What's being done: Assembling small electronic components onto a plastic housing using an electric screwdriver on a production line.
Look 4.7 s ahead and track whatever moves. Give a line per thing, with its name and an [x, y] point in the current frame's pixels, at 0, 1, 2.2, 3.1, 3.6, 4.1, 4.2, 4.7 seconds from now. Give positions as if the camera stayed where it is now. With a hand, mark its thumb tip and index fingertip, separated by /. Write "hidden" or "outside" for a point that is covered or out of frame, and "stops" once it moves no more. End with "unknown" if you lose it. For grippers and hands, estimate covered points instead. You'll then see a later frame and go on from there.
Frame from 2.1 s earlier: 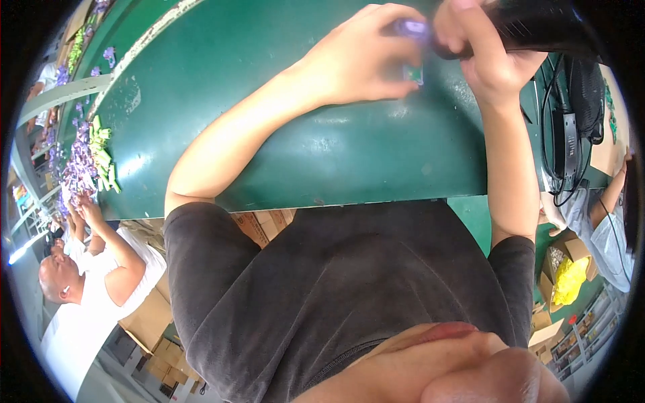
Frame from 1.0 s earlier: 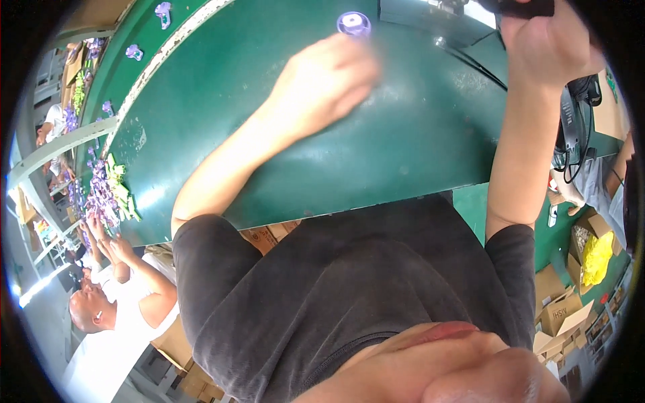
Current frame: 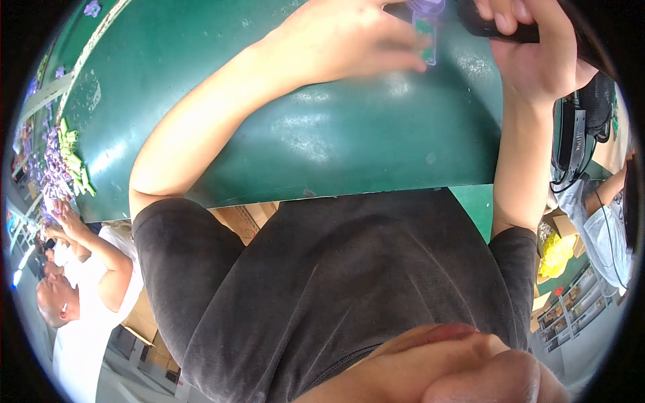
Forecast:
purple housing with green circuit board: [426, 27] outside hidden hidden hidden hidden hidden hidden
purple housing with green circuit board: hidden hidden outside [442, 49] [439, 50] hidden hidden hidden
left hand: [413, 63]/[421, 38] outside [421, 47]/[433, 44] [426, 63]/[440, 36] [428, 63]/[439, 32] unknown

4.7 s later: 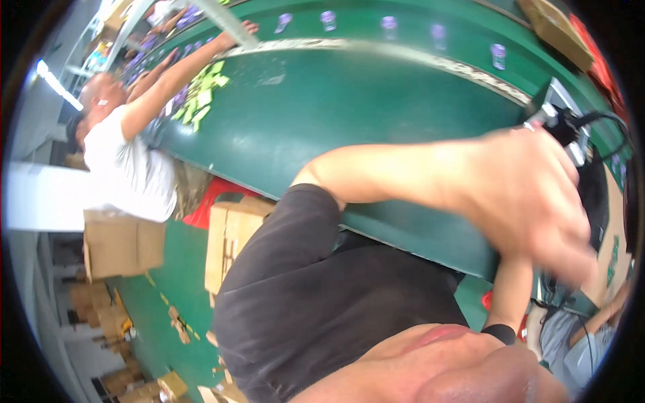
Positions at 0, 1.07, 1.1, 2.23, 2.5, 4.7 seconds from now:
black electric screwdriver: [559, 129] [541, 129] [541, 130] [538, 144] [539, 157] [550, 169]
left hand: [562, 243]/[564, 248] [514, 352]/[504, 345] [517, 354]/[506, 341] [489, 249]/[521, 237] [524, 221]/[503, 206] [470, 187]/[476, 173]
right hand: [512, 130]/[530, 121] [511, 126]/[529, 113] [509, 126]/[527, 112] [500, 140]/[525, 120] [499, 142]/[518, 128] [563, 142]/[578, 122]

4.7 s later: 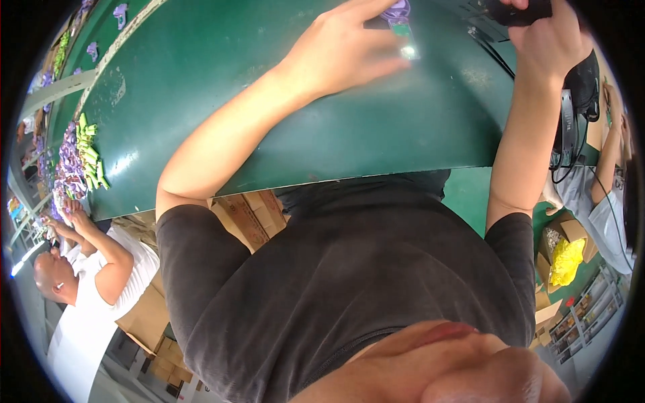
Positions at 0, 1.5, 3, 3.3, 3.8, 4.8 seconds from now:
black electric screwdriver: [529, 10] outside outside outside outside outside
left hand: [399, 61]/[398, 40] [397, 43]/[394, 19] [401, 56]/[404, 30] [395, 38]/[397, 22] [401, 57]/[397, 37] outside

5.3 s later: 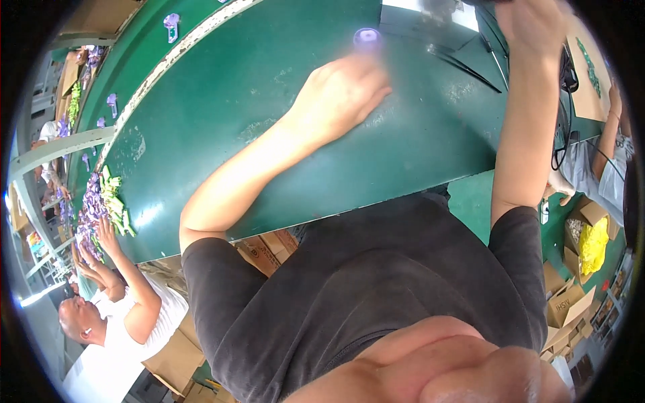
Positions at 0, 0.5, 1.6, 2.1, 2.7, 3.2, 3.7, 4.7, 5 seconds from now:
black electric screwdriver: outside [437, 16] [414, 12] outside [527, 6] [454, 10] [420, 23] [432, 2] outside
purple housing with green circuit board: [368, 42] [370, 60] [371, 60] hidden hidden hidden hidden hidden hidden
purple housing with green circuit board: hidden hidden hidden hidden [351, 5] [370, 60] [373, 64] [369, 58] hidden
left hand: [381, 87]/[374, 78] [375, 91]/[373, 64] [374, 88]/[372, 66] outside [351, 30]/[345, 22] [355, 68]/[350, 60] [374, 96]/[367, 77] [373, 85]/[362, 67] outside

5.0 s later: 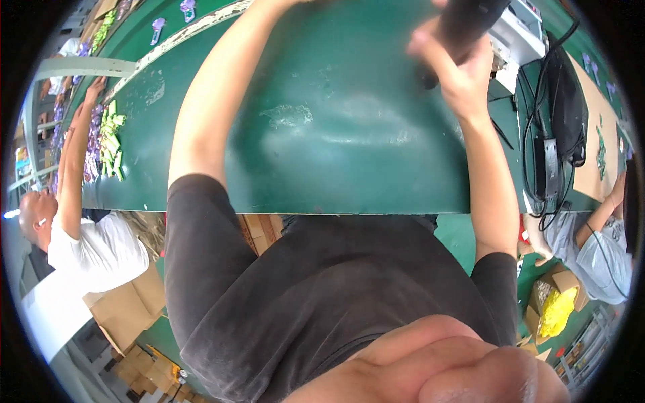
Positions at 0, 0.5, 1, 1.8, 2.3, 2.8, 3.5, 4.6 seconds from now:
black electric screwdriver: [464, 25] [556, 75] [512, 65] [460, 65] [459, 58] [487, 37] [456, 19] [510, 63]
purple housing with green circuit board: hidden hidden [419, 74] [415, 87] [413, 84] hidden hidden hidden
left hand: outside outside [416, 104]/[418, 91] [404, 109]/[408, 88] [406, 109]/[408, 89] outside [421, 1]/outside [402, 114]/[411, 93]
right hand: [419, 33]/[437, 1] [538, 45]/[542, 26] [515, 16]/outside [456, 40]/[481, 4] [438, 35]/[461, 5] [421, 44]/[432, 17] [409, 49]/[440, 6] [485, 45]/[531, 5]

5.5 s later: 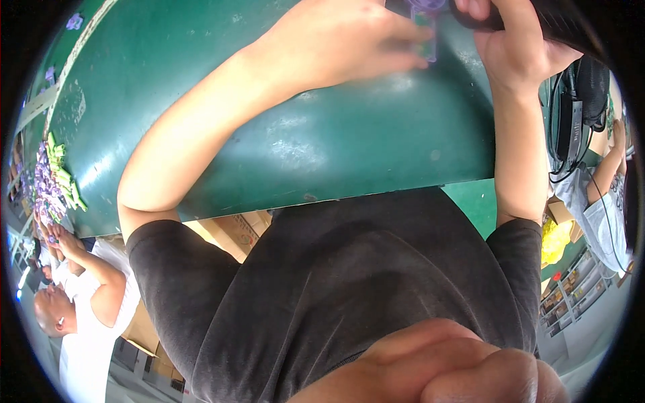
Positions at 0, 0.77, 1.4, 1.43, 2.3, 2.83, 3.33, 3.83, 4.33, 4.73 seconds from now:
black electric screwdriver: [529, 20] [524, 9] hidden hidden hidden hidden [563, 23] [542, 20] [566, 23] hidden

